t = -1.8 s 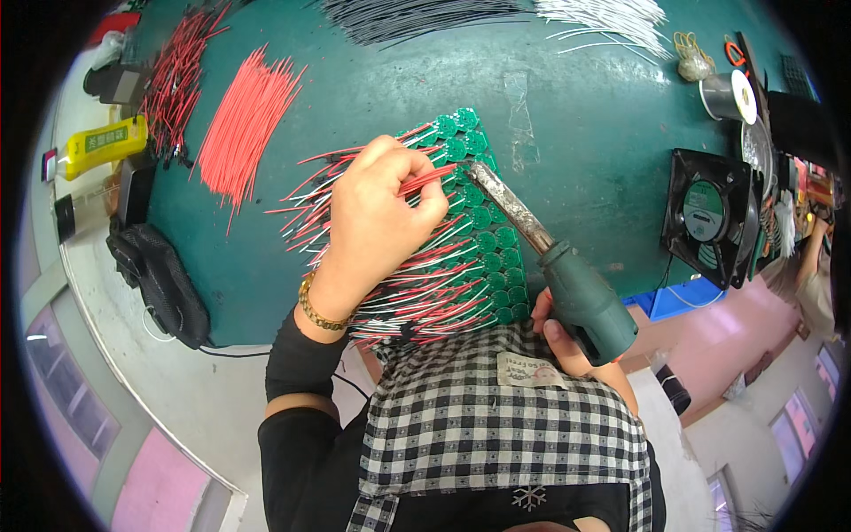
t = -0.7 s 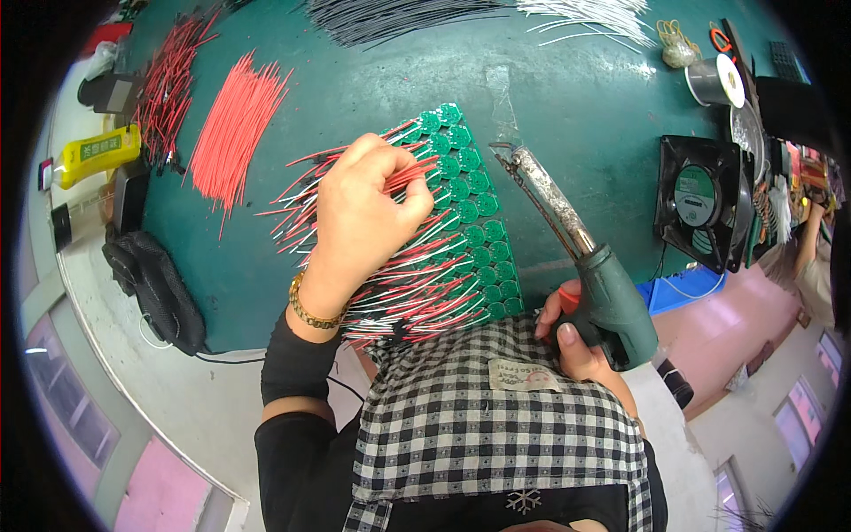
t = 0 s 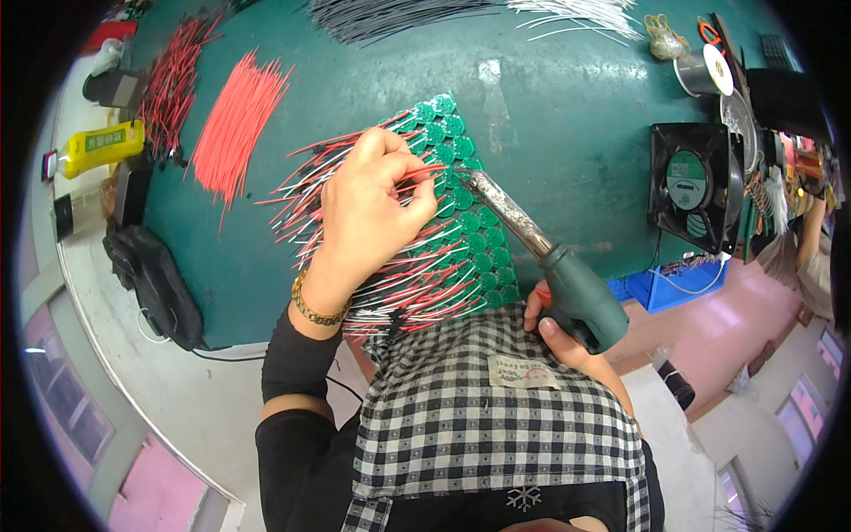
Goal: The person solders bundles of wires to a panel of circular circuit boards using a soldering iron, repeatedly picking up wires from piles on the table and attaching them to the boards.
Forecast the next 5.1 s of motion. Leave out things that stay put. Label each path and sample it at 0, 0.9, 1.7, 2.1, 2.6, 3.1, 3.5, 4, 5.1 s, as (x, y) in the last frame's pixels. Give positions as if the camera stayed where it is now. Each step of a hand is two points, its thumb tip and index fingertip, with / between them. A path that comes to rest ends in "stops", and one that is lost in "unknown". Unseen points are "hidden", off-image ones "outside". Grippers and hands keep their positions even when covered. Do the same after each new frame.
green soldering gun: (564, 269) (617, 294) (555, 276) (549, 262) (550, 269) (570, 250) (584, 241) (584, 235) (557, 270)
small bunch of red wires: (418, 174) (422, 169) (422, 168) (423, 165) (421, 166) (420, 151) (416, 139) (408, 141) (436, 180)
left hand: (424, 185)/(419, 177) (423, 180)/(417, 175) (424, 178)/(419, 172) (423, 176)/(420, 168) (418, 178)/(415, 170) (417, 167)/(413, 159) (419, 157)/(411, 154) (420, 158)/(414, 148) (431, 190)/(429, 180)
right hand: (534, 323)/(532, 307) (569, 342)/(563, 284) (528, 323)/(523, 314) (523, 318)/(522, 307) (524, 314)/(525, 289) (536, 296)/(541, 253) (544, 292)/(553, 244) (541, 279)/(553, 244) (536, 318)/(538, 286)

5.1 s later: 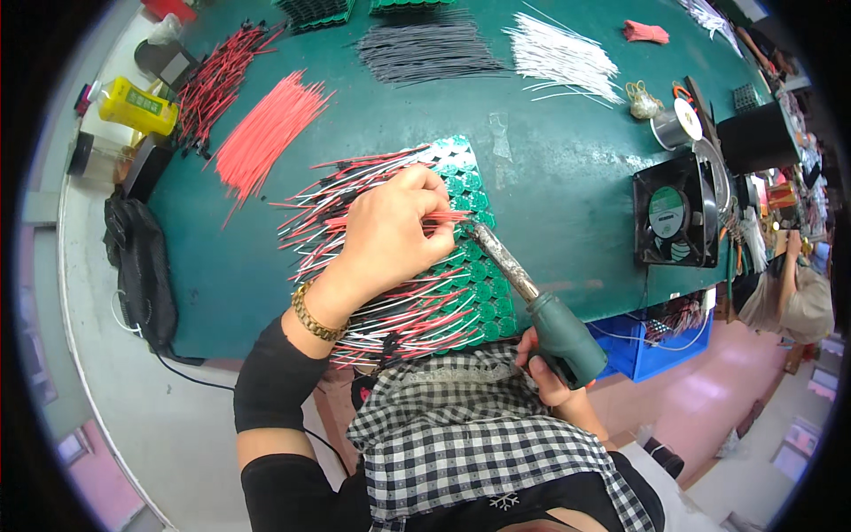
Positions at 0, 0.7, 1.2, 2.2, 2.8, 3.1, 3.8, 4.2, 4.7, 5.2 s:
green soldering gun: (549, 315) (558, 323) (569, 329) (542, 339) (555, 342) (559, 339) (562, 343) (539, 351) (565, 348) (559, 357)
small bunch of red wires: (444, 217) (433, 211) (435, 219) (425, 249) (424, 248) (424, 248) (435, 266) stops
left hand: (439, 225)/(437, 216) (437, 223)/(433, 215) (429, 226)/(445, 196) (433, 249)/(430, 245) (435, 250)/(432, 247) (433, 251)/(431, 245) (446, 263)/(445, 263) stops
right hand: (529, 363)/(530, 332) (523, 353)/(526, 326) (534, 360)/(529, 349) (519, 384)/(519, 362) (523, 385)/(523, 365) (530, 379)/(528, 368) (534, 386)/(533, 373) (522, 398)/(523, 374) (533, 389)/(529, 376) (530, 397)/(529, 378)

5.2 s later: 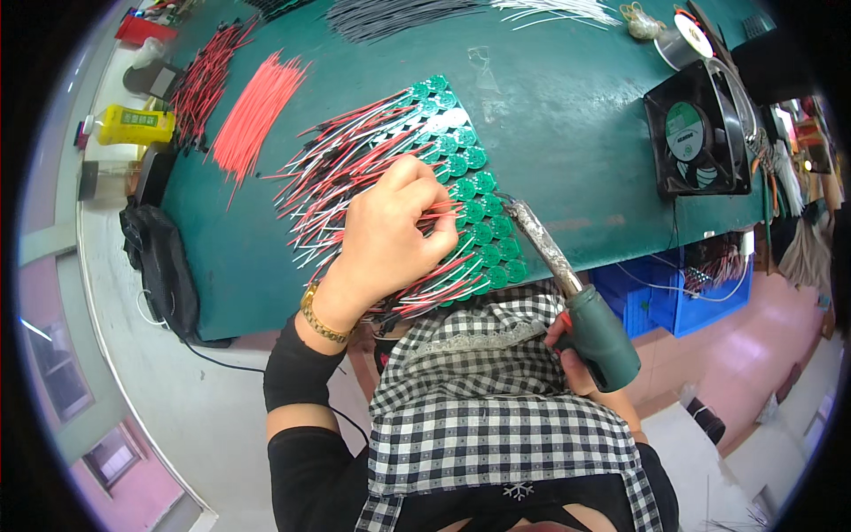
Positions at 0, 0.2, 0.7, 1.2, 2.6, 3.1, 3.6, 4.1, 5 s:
green soldering gun: (586, 307) (600, 321) (576, 327) (596, 329) (592, 340) (574, 333) (592, 331) (606, 329) (597, 343)
small bunch of red wires: (437, 215) (437, 232) (453, 230) (450, 232) (451, 255) (446, 256) (448, 259) (456, 247) (448, 283)
left hand: (443, 213)/(438, 209) (451, 232)/(447, 227) (455, 233)/(452, 226) (454, 234)/(450, 229) (449, 259)/(448, 256) (447, 253)/(444, 253) (454, 259)/(452, 254) (446, 257)/(447, 251) (430, 297)/(427, 299)
right hand: (557, 354)/(554, 332) (565, 363)/(563, 334) (551, 378)/(552, 343) (559, 367)/(561, 336) (558, 379)/(567, 342) (553, 372)/(551, 359) (562, 373)/(561, 352) (573, 382)/(574, 328) (567, 385)/(569, 358)

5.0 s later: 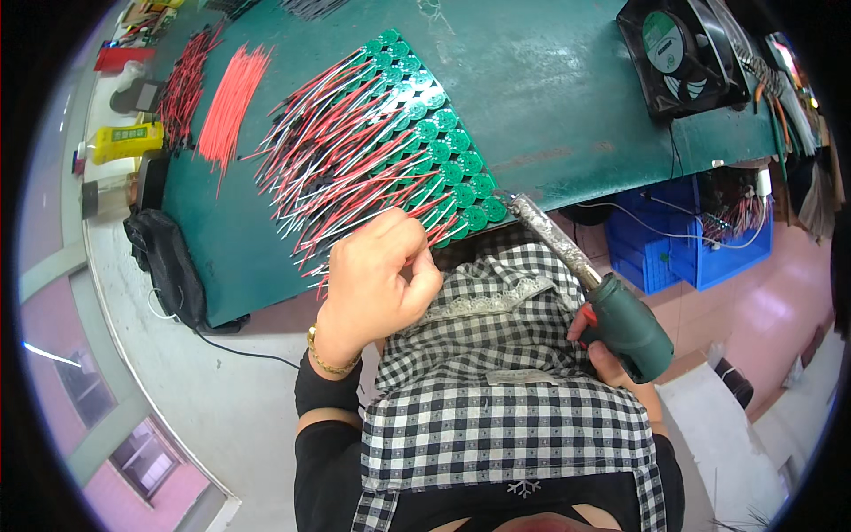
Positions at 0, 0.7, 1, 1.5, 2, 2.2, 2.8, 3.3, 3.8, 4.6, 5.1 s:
green soldering gun: (610, 297) (594, 304) (599, 307) (594, 306) (614, 302) (613, 298) (635, 240) (640, 131) (626, 115) (641, 124) (624, 115)
left hand: (416, 255)/(412, 257) (419, 258)/(415, 259) (420, 260)/(413, 262) (427, 262)/(419, 263) (428, 259)/(423, 261) (428, 261)/(423, 262) (431, 259)/(427, 259) (261, 250)/(257, 246) (204, 105)/(201, 96) outside outside
right hand: (579, 345)/(580, 315) (566, 352)/(577, 310) (578, 340)/(580, 312) (574, 354)/(577, 316) (585, 351)/(579, 330) (584, 347)/(578, 331) (604, 305)/(595, 249) (622, 214)/(597, 158) (621, 186)/(595, 145) (616, 193)/(605, 148) (605, 185)/(590, 142)

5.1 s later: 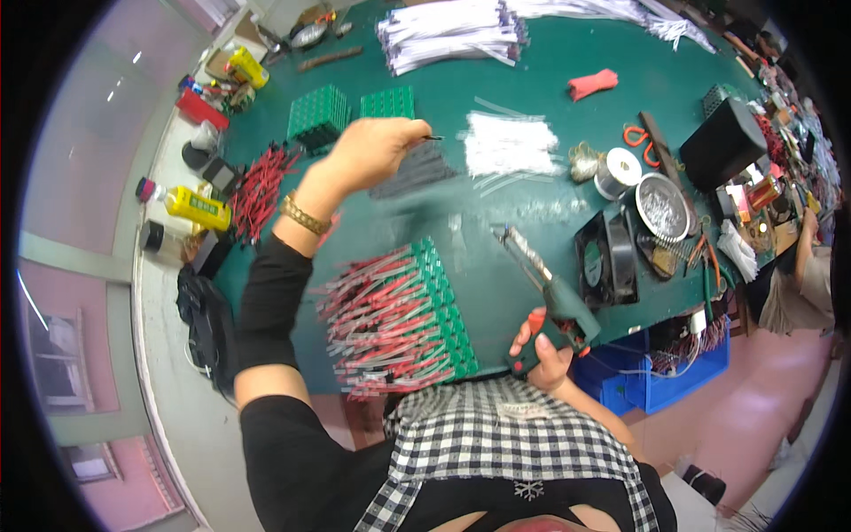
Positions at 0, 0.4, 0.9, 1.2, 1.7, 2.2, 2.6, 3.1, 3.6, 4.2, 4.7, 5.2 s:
green soldering gun: (558, 294) (562, 286) (543, 283) (511, 295) (506, 287) (496, 292) (507, 290) (520, 303) (520, 319) (522, 313) (518, 310) (502, 307)
small bunch of black wires: (428, 137) (421, 188) (396, 244) (401, 249) (405, 245) (401, 246) (402, 246) (401, 243) (380, 241) (399, 258) (398, 268) (405, 260)
left hand: (414, 141)/(420, 139) (407, 208)/(406, 200) (403, 250)/(402, 239) (404, 253)/(403, 248) (409, 252)/(408, 245) (406, 253)/(406, 247) (408, 252)/(408, 247) (407, 252)/(406, 247) (383, 245)/(386, 247) (401, 271)/(400, 262) (407, 269)/(404, 263) (410, 267)/(410, 262)
right hand: (539, 338)/(536, 310) (548, 331)/(543, 306) (531, 331)/(528, 307) (496, 342)/(493, 318) (493, 337)/(494, 308) (488, 340)/(488, 315) (491, 337)/(491, 313) (505, 353)/(503, 322) (509, 362)/(502, 349) (507, 362)/(506, 327) (504, 360)/(501, 326) (493, 355)/(492, 330)

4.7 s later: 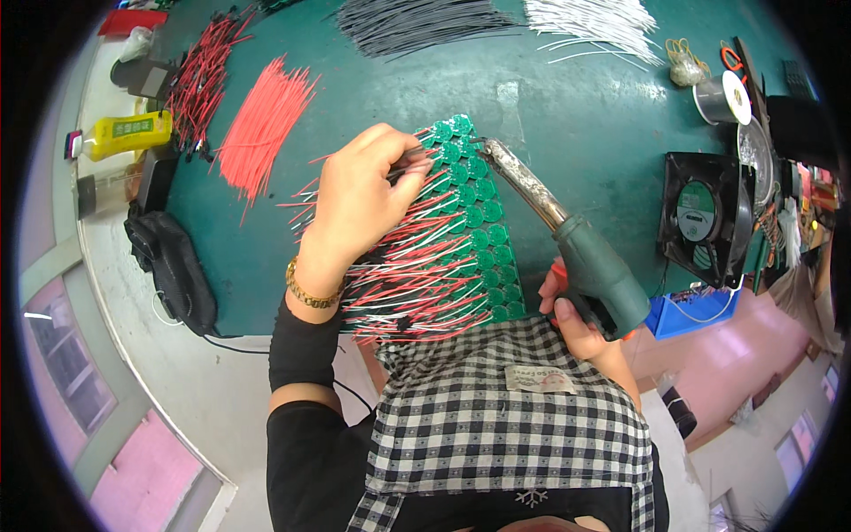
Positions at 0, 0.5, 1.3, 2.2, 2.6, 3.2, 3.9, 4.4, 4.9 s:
green soldering gun: (580, 241) (557, 231) (598, 234) (603, 230) (618, 241) (566, 262) (557, 259) (567, 259) (586, 296)
small bunch of black wires: (404, 162) (416, 148) (423, 136) (421, 134) (418, 130) (427, 157) (435, 163) (443, 162) (445, 161)
left hand: (419, 163)/(415, 155) (422, 160)/(423, 151) (425, 156)/(422, 147) (422, 152)/(418, 145) (421, 151)/(416, 143) (436, 167)/(425, 160) (440, 175)/(437, 170) (447, 172)/(444, 167) (447, 172)/(444, 165)
right hand: (553, 307)/(553, 258) (540, 299)/(538, 260) (565, 304)/(565, 255) (565, 303)/(570, 248) (604, 323)/(581, 265) (533, 331)/(529, 276) (544, 328)/(538, 283) (546, 325)/(543, 281) (547, 337)/(543, 329)

